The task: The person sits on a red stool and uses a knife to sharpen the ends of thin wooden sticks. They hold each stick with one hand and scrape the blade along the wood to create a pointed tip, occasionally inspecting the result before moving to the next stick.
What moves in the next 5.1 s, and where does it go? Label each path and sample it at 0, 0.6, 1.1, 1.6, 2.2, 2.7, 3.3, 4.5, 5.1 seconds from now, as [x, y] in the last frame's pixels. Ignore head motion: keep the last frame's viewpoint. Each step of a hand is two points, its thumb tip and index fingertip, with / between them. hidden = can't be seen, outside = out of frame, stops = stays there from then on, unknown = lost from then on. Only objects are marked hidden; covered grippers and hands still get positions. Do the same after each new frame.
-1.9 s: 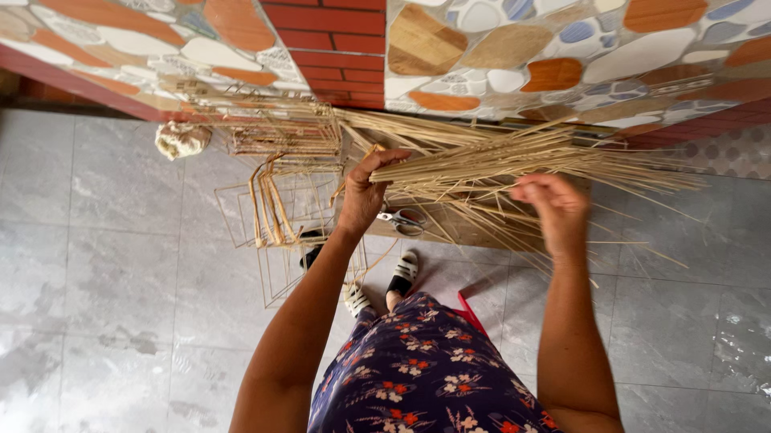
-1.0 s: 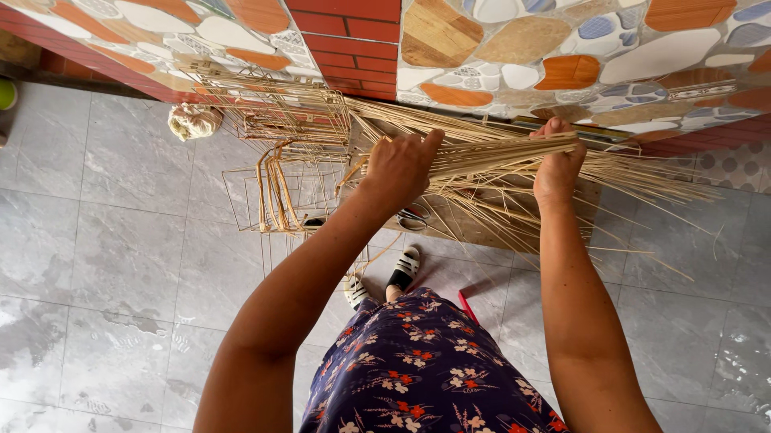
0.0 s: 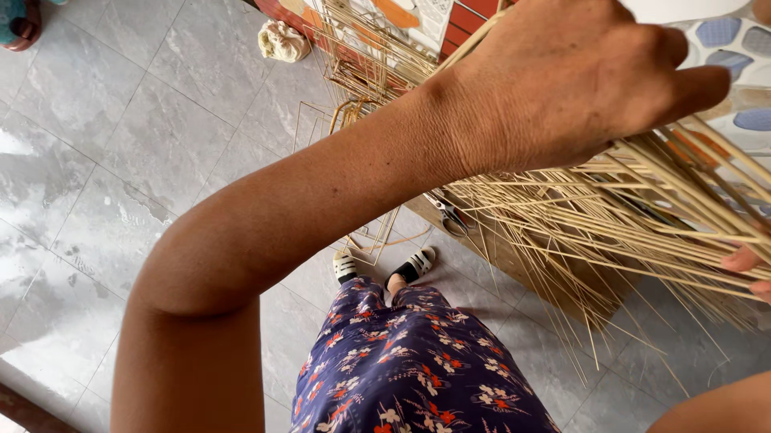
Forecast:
thick bundle of thin wooden sticks: [651, 192] [526, 188] [472, 140] [347, 24] [346, 21] [368, 45] stops
wire basket frame with bent strips: [355, 180] [355, 180] [355, 180] [355, 180] [355, 180] [355, 180] [355, 180] [347, 112] [350, 121]
left hand: [655, 71]/[689, 66] [518, 124]/[508, 110] [427, 91]/[427, 69] outside outside outside [324, 39]/[323, 22] [305, 96]/[308, 94] [326, 155]/[333, 151]
right hand: [651, 229]/[675, 201] [521, 199]/[557, 129] [460, 152]/[497, 125] [331, 13]/outside [309, 8]/outside [339, 33]/[345, 19] [357, 25]/outside [378, 125]/[386, 115] [387, 168]/[401, 165]

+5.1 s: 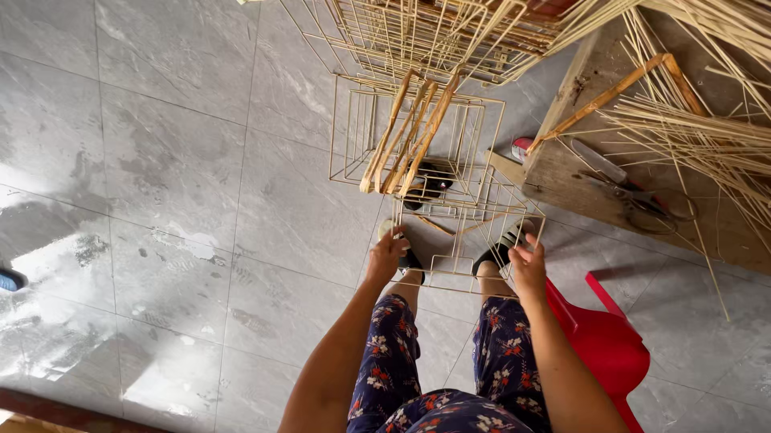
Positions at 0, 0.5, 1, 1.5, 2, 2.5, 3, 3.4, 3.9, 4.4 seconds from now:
wire basket frame with bent strips: [428, 186] [394, 183] [382, 179] [380, 190] stops
red plastic stool: [602, 355] [602, 355] [602, 355] [625, 386] [624, 361] [578, 319] [523, 321] [569, 350] hidden hidden
medium bundle of thin wooden sticks: [705, 135] [705, 135] [705, 135] [705, 135] [705, 135] [705, 135] [705, 135] [705, 135] outside outside
left hand: [400, 239]/[404, 226] [323, 210]/[334, 204] [322, 202]/[318, 189] [384, 232]/[385, 210] [525, 255]/[546, 244] [550, 239]/[574, 232] [561, 251]/[585, 244] [546, 270]/[566, 266] [566, 291]/[586, 289] [581, 281]/[602, 278]
right hand: [510, 245]/[528, 228] [443, 236]/[447, 216] [449, 249]/[456, 228] [583, 336]/[593, 325] [589, 337]/[585, 311] [553, 333]/[548, 308] [546, 310]/[545, 296] [612, 310]/[606, 300] outside outside

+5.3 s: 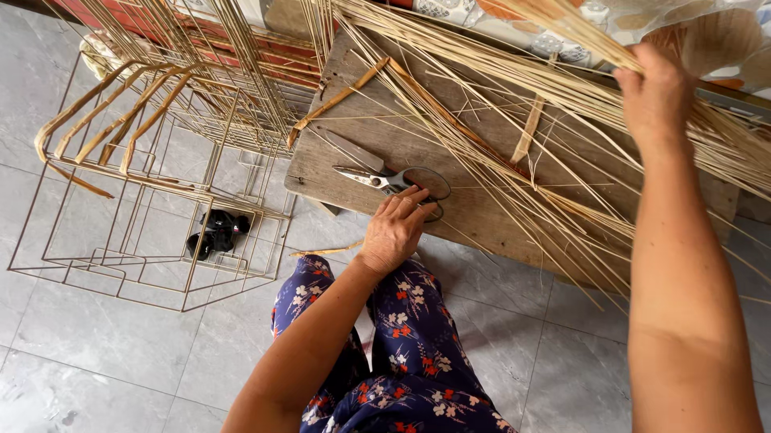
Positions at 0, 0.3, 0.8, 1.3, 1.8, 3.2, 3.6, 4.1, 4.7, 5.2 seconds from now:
medium bundle of thin wooden sticks: [632, 63] [586, 119] [561, 87] stops
metal scissors: [393, 184] [393, 184] [393, 184] [395, 191] [427, 197] [632, 160] stops
small bunch of thin wooden sticks: [512, 180] [512, 180] [512, 180] [512, 180] [512, 180] [488, 175] [535, 135] [614, 103] [588, 122] [447, 114]
left hand: [421, 222]/[432, 205] [413, 215]/[424, 201] [407, 206]/[415, 197] [383, 198]/[379, 187] [368, 184]/[365, 171] [394, 205]/[398, 188] [386, 204]/[388, 189] [386, 199]/[388, 182] [377, 121]/[347, 83] [412, 119]/[448, 101]
right hand: [621, 74]/[628, 66] [567, 123]/[570, 112] [570, 154]/[571, 151] [455, 187]/[460, 175] [480, 193]/[477, 190] [486, 177]/[494, 174] [548, 143]/[543, 131] [655, 116]/[654, 113] [712, 151]/[711, 138] [475, 151]/[472, 120]

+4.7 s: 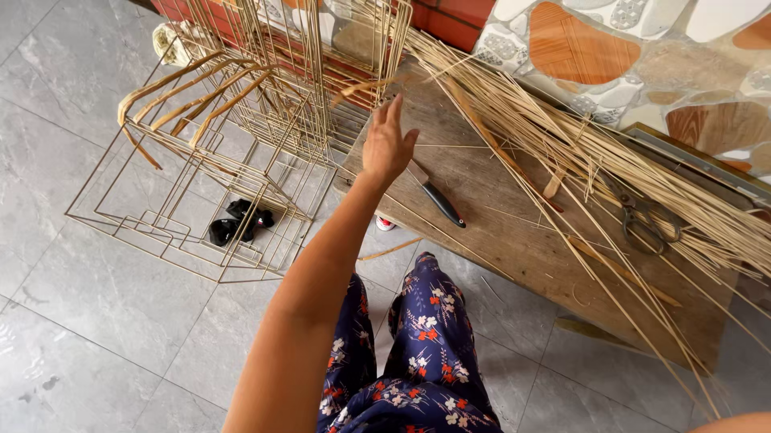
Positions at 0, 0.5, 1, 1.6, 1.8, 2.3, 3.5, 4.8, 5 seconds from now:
small bunch of thin wooden sticks: [602, 168] [496, 126] [454, 126] [482, 145] [495, 166] [489, 196] stops
knife with black and red handle: [430, 190] [430, 190] [430, 190] [430, 190] [430, 190] [430, 190] [430, 190] [513, 297] [488, 343]
single long thin wooden stick: hidden hidden hidden hidden hidden [517, 226] [273, 402] [186, 417] outside
left hand: [418, 131]/[400, 92] [478, 116]/[506, 111] [267, 47]/[284, 42] [387, 107]/[387, 113] [387, 136]/[383, 134] [481, 228]/[484, 198] [365, 360]/[387, 338] [318, 347]/[319, 336] [335, 366]/[334, 356]
right hand: [709, 208]/[709, 197] [519, 160]/[523, 132] [577, 180]/[576, 172] [593, 200]/[588, 195] [639, 183]/[634, 172] [570, 238]/[564, 230] [403, 322]/[400, 317] [545, 290]/[531, 265] [497, 365]/[493, 330]

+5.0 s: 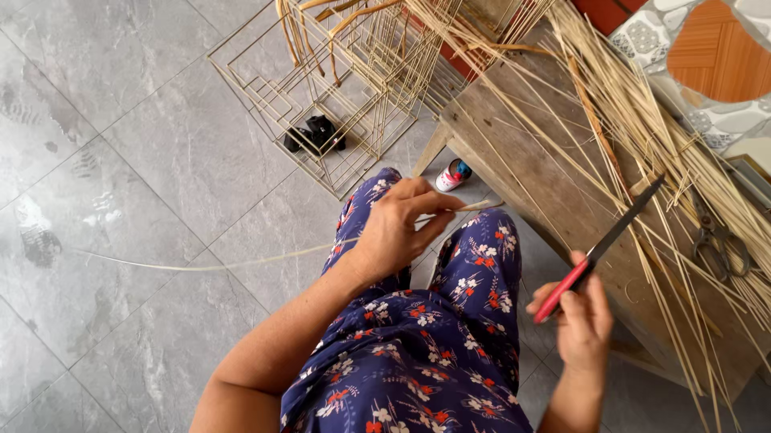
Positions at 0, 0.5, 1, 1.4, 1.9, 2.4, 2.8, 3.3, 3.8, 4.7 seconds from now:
knife with black and red handle: [596, 255] [526, 263] [501, 277] [502, 283] [507, 281] [524, 282] [542, 266] [529, 268] [531, 286] [533, 288]
single long thin wooden stick: [295, 254] [310, 296] [314, 304] [314, 307] [324, 298] [310, 316] [330, 298] [353, 280] [378, 285] [472, 246]
left hand: [450, 215]/[460, 202] [458, 243]/[471, 222] [466, 251]/[480, 232] [471, 252]/[484, 232] [479, 243]/[496, 227] [493, 254]/[512, 237] [502, 255]/[510, 236] [509, 252]/[517, 233] [493, 258]/[513, 237] [473, 254]/[496, 238]
right hand: [569, 292]/[575, 262] [540, 279]/[511, 225] [525, 280]/[500, 224] [528, 283]/[503, 224] [532, 283]/[511, 223] [547, 287]/[533, 220] [567, 282]/[548, 215] [551, 275]/[524, 222] [559, 277]/[534, 228] [565, 279]/[541, 227]

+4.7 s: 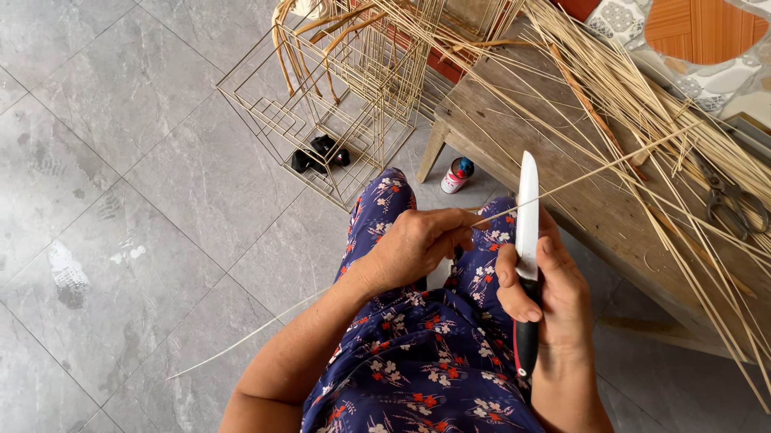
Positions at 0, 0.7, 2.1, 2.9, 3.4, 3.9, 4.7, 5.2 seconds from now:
knife with black and red handle: [526, 259] [508, 257] [487, 259] [483, 263] [464, 232] [452, 223] [466, 228] [480, 237]
single long thin wooden stick: [464, 226] [474, 215] [481, 218] [463, 181] [465, 178] [467, 154] [480, 169] [513, 188]
left hand: [466, 233]/[484, 215] [463, 230]/[471, 212] [433, 202]/[430, 204] [457, 182]/[470, 192] [451, 241]/[453, 259] [441, 252]/[449, 266] [447, 264]/[453, 276] [448, 280]/[449, 289]
right hand: [551, 240]/[524, 198] [527, 231]/[495, 194] [502, 255]/[475, 209] [485, 266]/[479, 214] [456, 245]/[471, 205] [455, 245]/[468, 203] [469, 255]/[480, 205] [481, 261]/[497, 209]

